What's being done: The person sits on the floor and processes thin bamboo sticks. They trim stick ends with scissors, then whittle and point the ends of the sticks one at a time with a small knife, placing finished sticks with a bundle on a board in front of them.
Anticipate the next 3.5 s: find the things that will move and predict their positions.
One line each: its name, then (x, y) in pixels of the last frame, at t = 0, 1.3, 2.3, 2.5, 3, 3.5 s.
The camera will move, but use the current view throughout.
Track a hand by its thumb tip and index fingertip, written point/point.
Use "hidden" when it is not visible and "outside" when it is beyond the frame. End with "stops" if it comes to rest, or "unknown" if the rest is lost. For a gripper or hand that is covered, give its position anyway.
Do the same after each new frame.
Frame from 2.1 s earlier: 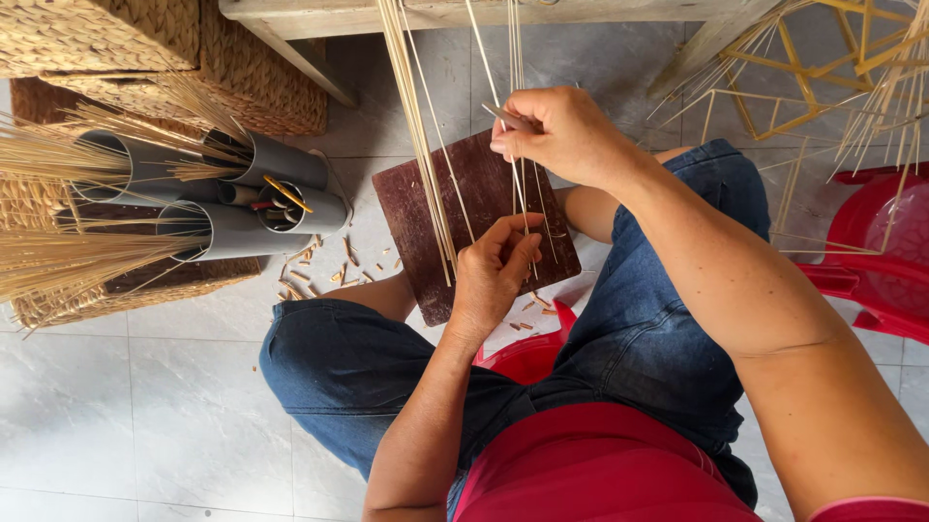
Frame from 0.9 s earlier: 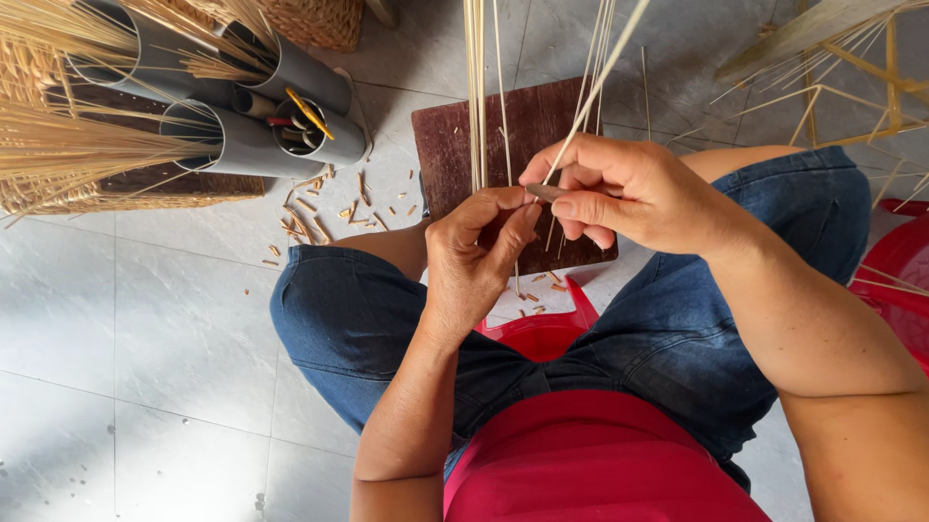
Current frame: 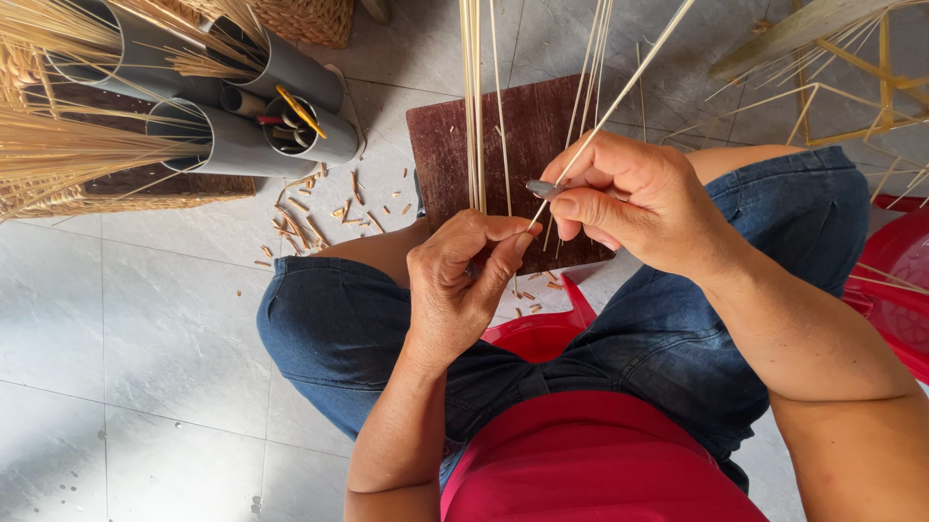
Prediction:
small knife with black handle: (581, 193) (577, 186) (694, 141) (724, 140) (752, 129) (836, 99)
thin bamboo stick: (615, 104) (609, 104) (631, 118) (633, 127) (644, 124) (579, 109)
left hand: (527, 236)/(529, 227) (521, 244)/(520, 239) (528, 255)/(526, 250) (528, 256)/(526, 251) (532, 257)/(530, 254) (509, 246)/(511, 242)
right hand: (560, 202)/(553, 193) (559, 193)/(553, 187) (668, 95)/(660, 95) (700, 75)/(692, 84) (736, 50)/(727, 67) outside/(844, 8)

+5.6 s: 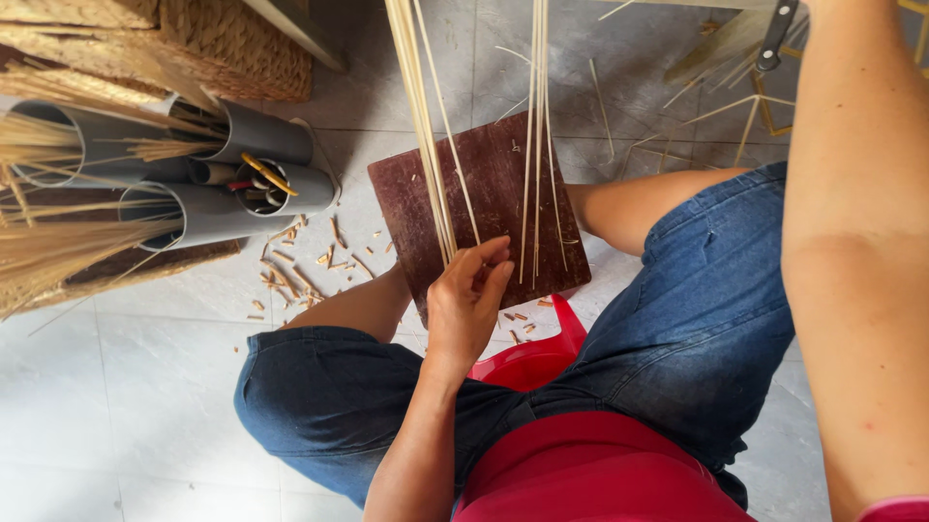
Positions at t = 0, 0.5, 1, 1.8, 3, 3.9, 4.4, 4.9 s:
small knife with black handle: hidden hidden hidden (599, 431) outside outside outside outside
thin bamboo stick: (449, 130) (449, 130) (471, 161) (331, 450) outside outside outside outside
left hand: (509, 264)/(504, 238) (489, 227)/(463, 203) (486, 212)/(479, 203) (374, 435)/(392, 424) outside outside outside outside

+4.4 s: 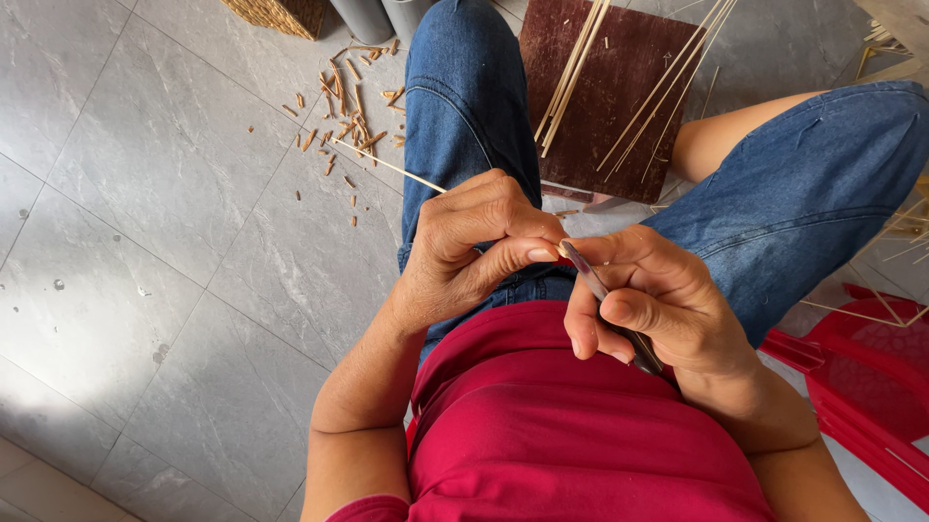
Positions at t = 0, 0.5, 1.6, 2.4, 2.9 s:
small knife with black handle: (607, 300) (609, 301) (615, 308) (625, 288) (617, 263)
thin bamboo stick: (443, 190) (445, 190) (420, 198) (406, 221) (515, 175)
left hand: (556, 255)/(557, 241) (559, 256)/(559, 245) (564, 272)/(565, 257) (536, 263)/(541, 242) (519, 238)/(502, 184)
right hand: (619, 299)/(574, 254) (623, 297)/(578, 253) (624, 303)/(585, 263) (632, 283)/(596, 242) (615, 258)/(600, 229)

